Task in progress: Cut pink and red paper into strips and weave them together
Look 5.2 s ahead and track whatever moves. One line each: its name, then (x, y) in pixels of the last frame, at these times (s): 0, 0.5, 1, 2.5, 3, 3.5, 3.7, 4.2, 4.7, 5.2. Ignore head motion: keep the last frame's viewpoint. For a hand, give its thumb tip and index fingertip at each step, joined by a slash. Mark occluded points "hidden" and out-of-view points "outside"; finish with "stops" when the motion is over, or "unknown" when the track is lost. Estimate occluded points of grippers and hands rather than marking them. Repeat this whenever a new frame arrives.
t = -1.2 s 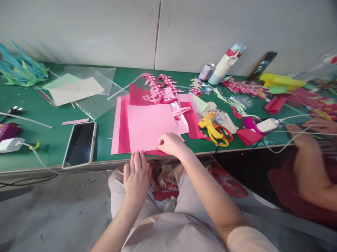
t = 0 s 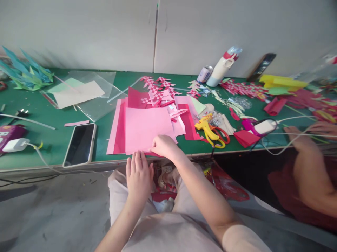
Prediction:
left hand: (151, 164)/(144, 151) (152, 165)/(146, 152) (152, 164)/(147, 151) (159, 163)/(153, 151) (160, 163)/(155, 150) (163, 162)/(163, 148) (165, 162)/(166, 147) (170, 163)/(168, 149) (172, 163)/(172, 148) (172, 163)/(175, 147)
right hand: (151, 150)/(155, 151) (159, 147)/(164, 150) (161, 149)/(163, 150) (164, 149)/(166, 149) (170, 146)/(172, 147) (170, 147)/(172, 148) (171, 147)/(173, 148) (177, 145)/(178, 147) (178, 144)/(178, 146) (188, 147)/(181, 144)

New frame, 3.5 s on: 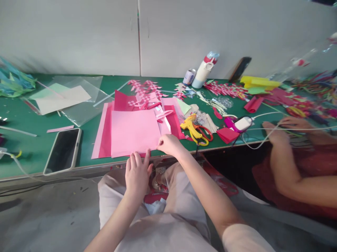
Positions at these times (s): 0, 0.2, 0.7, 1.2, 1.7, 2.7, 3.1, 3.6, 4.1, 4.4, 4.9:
left hand: (149, 163)/(148, 149) (151, 163)/(152, 148) (156, 164)/(154, 150) (158, 163)/(158, 148) (158, 163)/(160, 147) (150, 162)/(145, 150) (134, 165)/(128, 153) (122, 168)/(118, 154) stops
right hand: (156, 147)/(159, 148) (157, 147)/(159, 148) (163, 145)/(164, 147) (164, 145)/(165, 147) (172, 147)/(166, 144) (170, 157)/(165, 147) (170, 157)/(165, 147) (170, 158)/(165, 148) (142, 164)/(136, 152) (131, 166)/(127, 154) (155, 162)/(147, 151)

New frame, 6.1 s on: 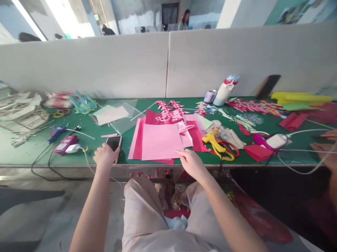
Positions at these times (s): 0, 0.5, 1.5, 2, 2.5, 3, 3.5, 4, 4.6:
smartphone in a light case: (112, 147) (112, 147) (132, 171) (132, 172) stops
left hand: (119, 147)/(106, 147) (120, 148)/(106, 146) (124, 183)/(121, 169) (129, 188)/(125, 168) unknown
right hand: (182, 156)/(174, 151) (158, 161)/(148, 159) (131, 179)/(137, 154) (131, 178)/(135, 158) (128, 179)/(134, 158) (135, 185)/(133, 157) (139, 188)/(134, 158) (139, 188)/(134, 160) (138, 188)/(136, 157)

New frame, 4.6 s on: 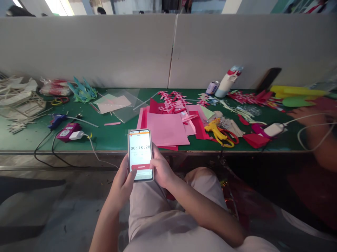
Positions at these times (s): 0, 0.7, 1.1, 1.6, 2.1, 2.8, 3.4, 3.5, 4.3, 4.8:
smartphone in a light case: (141, 155) (140, 155) (138, 156) (138, 156) (138, 157) (139, 155) (135, 151) (131, 148) (115, 135) (116, 136)
left hand: (135, 166)/(132, 152) (134, 166)/(131, 153) (134, 166)/(130, 151) (132, 166)/(129, 150) (138, 168)/(129, 150) (148, 169)/(129, 150) (139, 159)/(128, 150) (135, 154)/(124, 148) (124, 139)/(107, 136) (159, 155)/(161, 145)
right hand: (150, 167)/(145, 140) (149, 167)/(145, 139) (147, 156)/(142, 140) (148, 156)/(141, 146) (149, 156)/(142, 145) (148, 157)/(143, 144) (145, 151)/(139, 142) (147, 149)/(142, 141) (174, 144)/(169, 146) (170, 154)/(164, 145)

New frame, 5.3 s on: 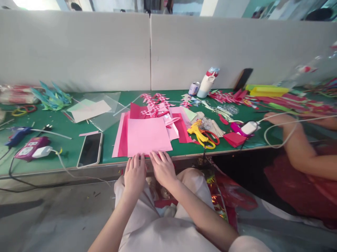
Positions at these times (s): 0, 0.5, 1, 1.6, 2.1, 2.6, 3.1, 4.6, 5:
light pink paper sheet: (148, 135) (148, 135) (148, 135) (148, 135) (147, 137) (147, 136) (147, 136) (136, 145) (161, 162)
left hand: (142, 166)/(144, 155) (142, 166)/(146, 153) (142, 168)/(144, 155) (140, 168)/(143, 154) (125, 166)/(124, 160) (128, 162)/(129, 163) (124, 167)/(124, 166) (131, 154)/(133, 144) (138, 157)/(136, 154)
right hand: (155, 163)/(149, 153) (179, 159)/(172, 150) (167, 158)/(162, 149) (164, 158)/(159, 152) (164, 157)/(159, 152) (164, 157)/(158, 153) (164, 157)/(159, 153) (135, 151)/(136, 148) (161, 160)/(157, 149)

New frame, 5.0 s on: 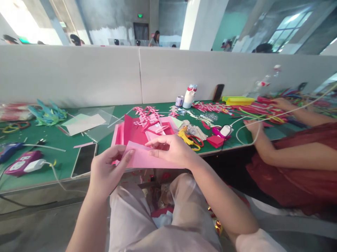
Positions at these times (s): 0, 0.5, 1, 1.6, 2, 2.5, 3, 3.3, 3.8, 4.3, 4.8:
light pink paper sheet: (148, 156) (160, 187) (155, 182) (152, 184) (154, 182) (157, 184) (161, 183) (157, 183) (163, 180) (162, 177) (166, 185)
left hand: (131, 153)/(129, 153) (142, 166)/(138, 174) unknown
right hand: (148, 154)/(146, 147) (163, 163)/(163, 161) (174, 165)/(174, 164) (178, 162)/(176, 158) (179, 157)/(178, 154) (181, 158)/(177, 155) (185, 162)/(180, 160) (188, 163)/(180, 162) (172, 175)/(163, 173) (169, 174)/(164, 174) (169, 172)/(166, 174)

